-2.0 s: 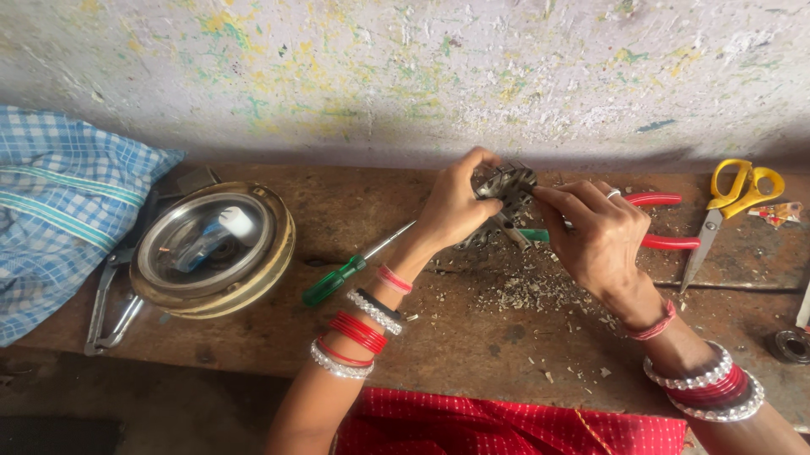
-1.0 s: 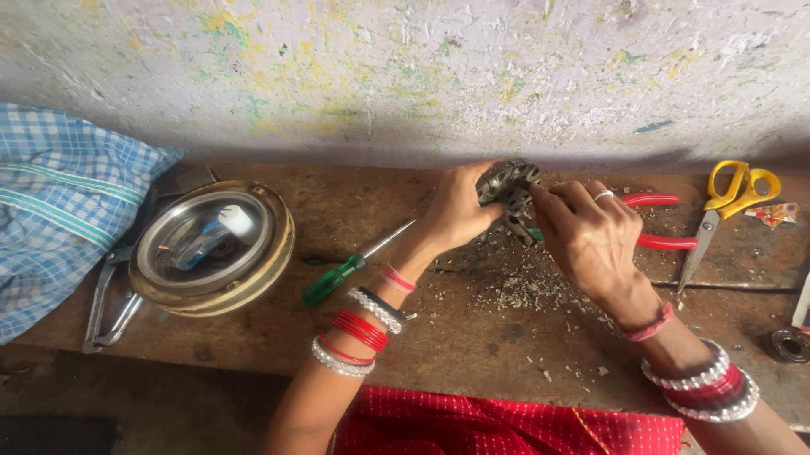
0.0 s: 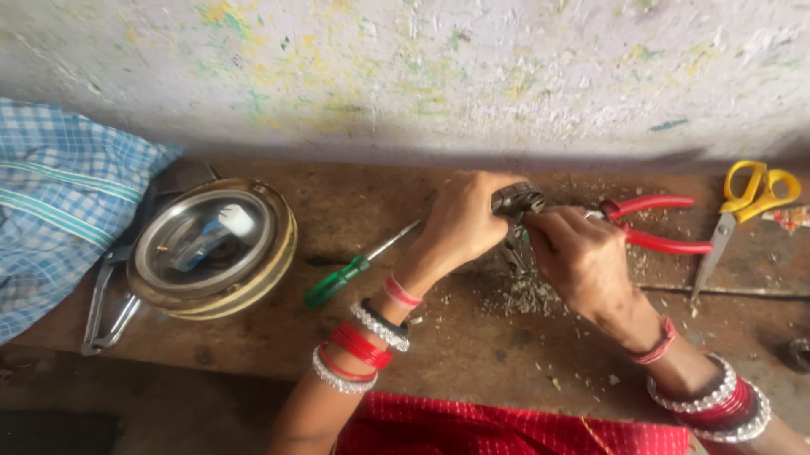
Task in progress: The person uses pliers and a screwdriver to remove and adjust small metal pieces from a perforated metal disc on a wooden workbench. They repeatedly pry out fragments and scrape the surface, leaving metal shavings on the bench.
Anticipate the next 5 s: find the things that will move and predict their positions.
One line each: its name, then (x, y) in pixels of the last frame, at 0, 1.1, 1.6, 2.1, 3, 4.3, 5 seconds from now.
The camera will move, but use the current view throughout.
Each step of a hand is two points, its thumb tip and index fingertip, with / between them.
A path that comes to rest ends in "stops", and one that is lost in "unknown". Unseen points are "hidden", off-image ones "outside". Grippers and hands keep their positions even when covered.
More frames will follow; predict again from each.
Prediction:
dark flat metal scraping tool: (529, 217) (539, 223) (553, 220) (545, 206) (541, 208) (552, 206) (554, 210)
left hand: (507, 207)/(535, 183) (504, 211)/(527, 190) (499, 210)/(510, 179) (500, 209)/(516, 178) (519, 209)/(526, 185) (519, 207)/(525, 188) (519, 205)/(527, 182)
right hand: (541, 218)/(534, 216) (546, 216)/(546, 225) (558, 216)/(553, 218) (557, 214)/(551, 205) (558, 220)/(549, 212) (559, 211)/(552, 214) (562, 208)/(557, 214)

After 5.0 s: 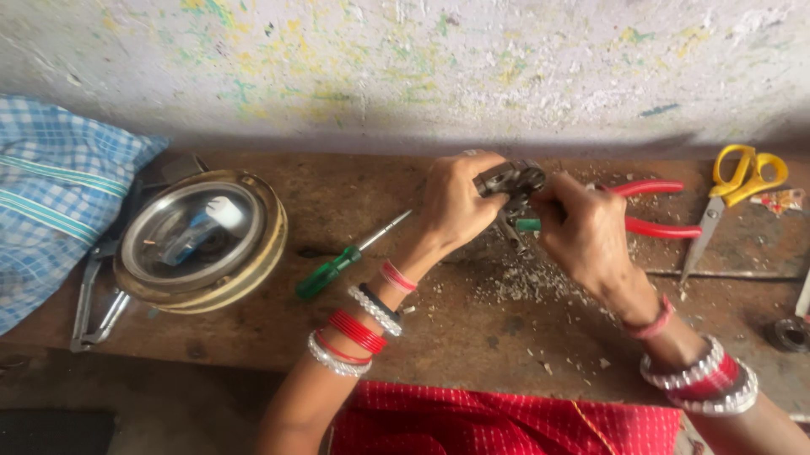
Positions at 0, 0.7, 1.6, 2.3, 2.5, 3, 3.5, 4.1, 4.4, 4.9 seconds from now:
perforated metal disc with shaft: (508, 193) (485, 195) (496, 193) (504, 192) (507, 185) (505, 190) (508, 189) (502, 188) (510, 190) (510, 190)
dark flat metal scraping tool: (544, 198) (578, 184) (552, 199) (532, 190) stops
left hand: (510, 194)/(518, 171) (485, 190)/(485, 159) (495, 195)/(497, 159) (500, 201)/(507, 165) (503, 195)/(506, 157) (503, 201)/(506, 164) (502, 200)/(502, 160) (501, 200)/(501, 163) (505, 203)/(507, 164) (507, 202)/(508, 164)
right hand: (553, 196)/(547, 202) (577, 185)/(577, 169) (540, 202)/(543, 185) (541, 190)/(538, 189) (534, 188)/(535, 187) (535, 193)/(537, 197) (530, 193)/(536, 194) (528, 194)/(529, 197) (533, 193)/(537, 192) (546, 190)/(536, 191)

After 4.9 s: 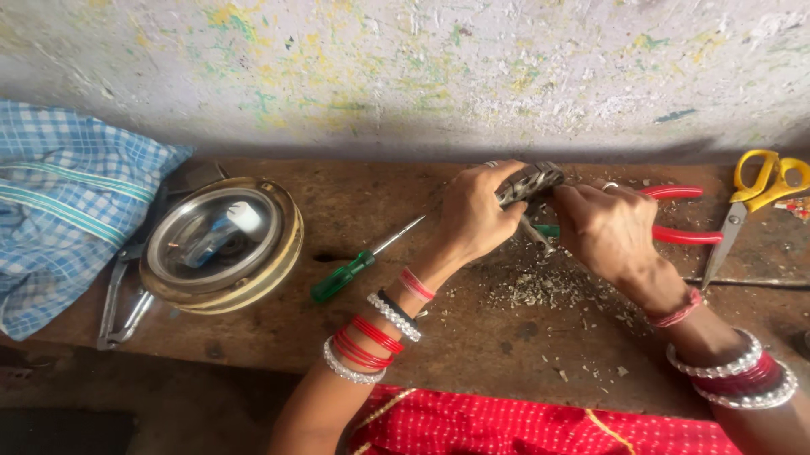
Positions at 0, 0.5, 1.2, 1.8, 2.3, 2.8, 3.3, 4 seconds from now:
perforated metal disc with shaft: (525, 191) (524, 192) (518, 192) (498, 196) (523, 190) (530, 192) (527, 192) (521, 191)
dark flat metal scraping tool: (553, 192) (550, 202) (595, 196) (582, 189) (582, 197) (577, 202) stops
left hand: (522, 203)/(523, 165) (517, 203)/(519, 167) (516, 198)/(519, 167) (495, 195)/(489, 153) (517, 202)/(530, 161) (521, 205)/(539, 158) (519, 208)/(535, 162) (513, 206)/(529, 161)
right hand: (561, 191)/(551, 191) (547, 198)/(544, 196) (591, 181)/(584, 200) (574, 190)/(570, 169) (563, 191)/(567, 181) (556, 196)/(558, 197) (567, 196)/(564, 187) (563, 195)/(561, 197)

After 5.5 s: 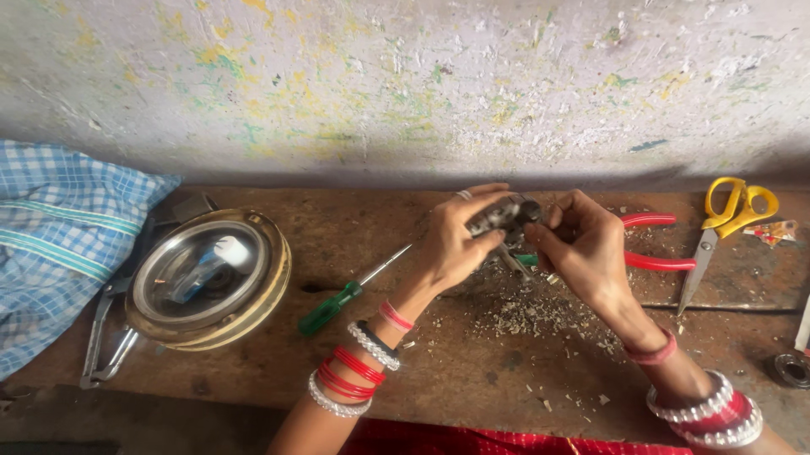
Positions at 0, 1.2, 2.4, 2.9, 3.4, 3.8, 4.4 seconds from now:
dark flat metal scraping tool: (547, 226) (575, 209) (555, 229) (538, 222) (542, 224) (543, 228) (545, 231)
right hand: (531, 228)/(547, 225) (573, 211)/(586, 208) (547, 229)/(543, 216) (530, 222)/(528, 217) (525, 225)/(526, 220) (530, 223)/(540, 224) (529, 226)/(546, 248)

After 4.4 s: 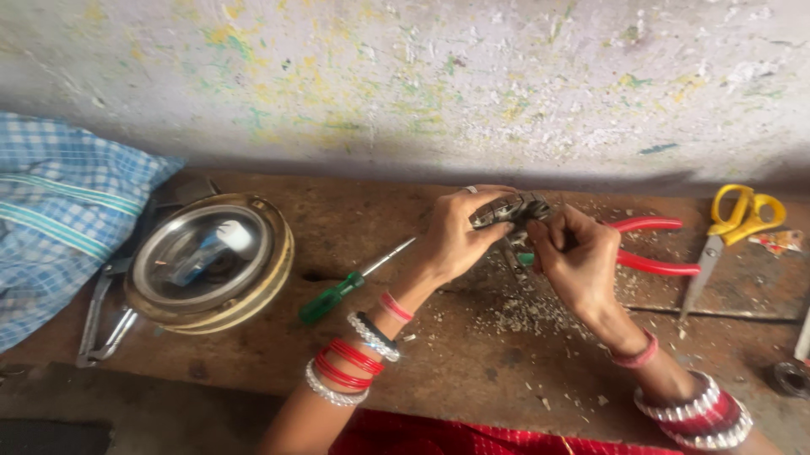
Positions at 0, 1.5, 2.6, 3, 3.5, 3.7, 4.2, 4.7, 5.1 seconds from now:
perforated metal disc with shaft: (509, 217) (509, 220) (510, 220) (504, 224) (491, 221) (487, 221) (500, 216) (500, 221) (489, 227)
dark flat metal scraping tool: (554, 230) (553, 227) (549, 232) (581, 200) (570, 219) (562, 222) (563, 224) (563, 233) (537, 245)
left hand: (511, 227)/(515, 192) (510, 229)/(520, 200) (510, 228)/(519, 204) (501, 230)/(506, 198) (490, 222)/(495, 197) (485, 219)/(488, 197) (497, 230)/(501, 193) (495, 223)/(495, 184) (514, 260)/(477, 151)
right hand: (538, 224)/(554, 247) (543, 228)/(566, 253) (540, 234)/(553, 255) (576, 211)/(585, 177) (567, 222)/(563, 200) (555, 226)/(553, 208) (557, 223)/(556, 209) (559, 221)/(551, 213) (528, 253)/(522, 231)

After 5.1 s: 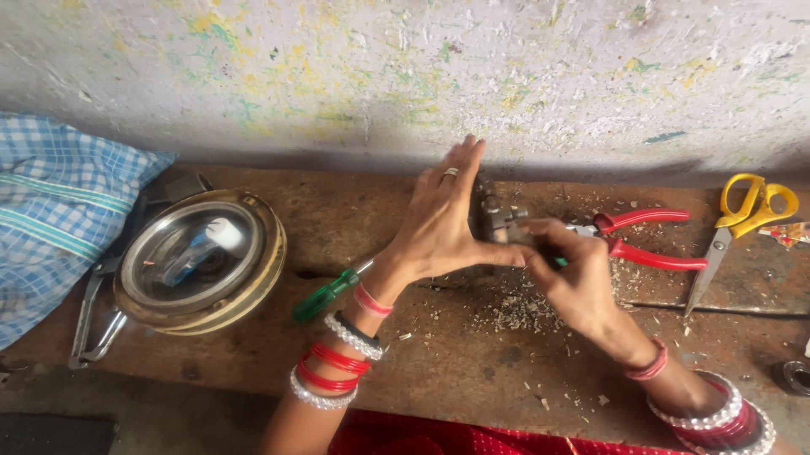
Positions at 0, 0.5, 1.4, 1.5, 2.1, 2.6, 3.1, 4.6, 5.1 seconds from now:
perforated metal disc with shaft: (489, 221) (500, 201) (503, 202) (503, 202) (504, 203) (498, 203) (511, 200) (500, 198) (507, 202)
dark flat metal scraping tool: (538, 240) (548, 234) (557, 208) (559, 207) (538, 210) (521, 205) (522, 210) hidden (585, 294)
left hand: (514, 256)/(477, 142) (491, 212)/(495, 190) (496, 213)/(500, 183) (500, 211)/(503, 181) (501, 215)/(508, 177) (497, 215)/(504, 179) (501, 215)/(513, 171) (496, 213)/(502, 169) (502, 214)/(509, 183)
right hand: (528, 249)/(522, 225) (536, 231)/(530, 214) (546, 210)/(545, 198) (542, 206)/(542, 194) (529, 201)/(529, 199) (521, 213)/(520, 201) (533, 207)/(527, 211) (544, 241)/(551, 235) (600, 231)/(597, 213)

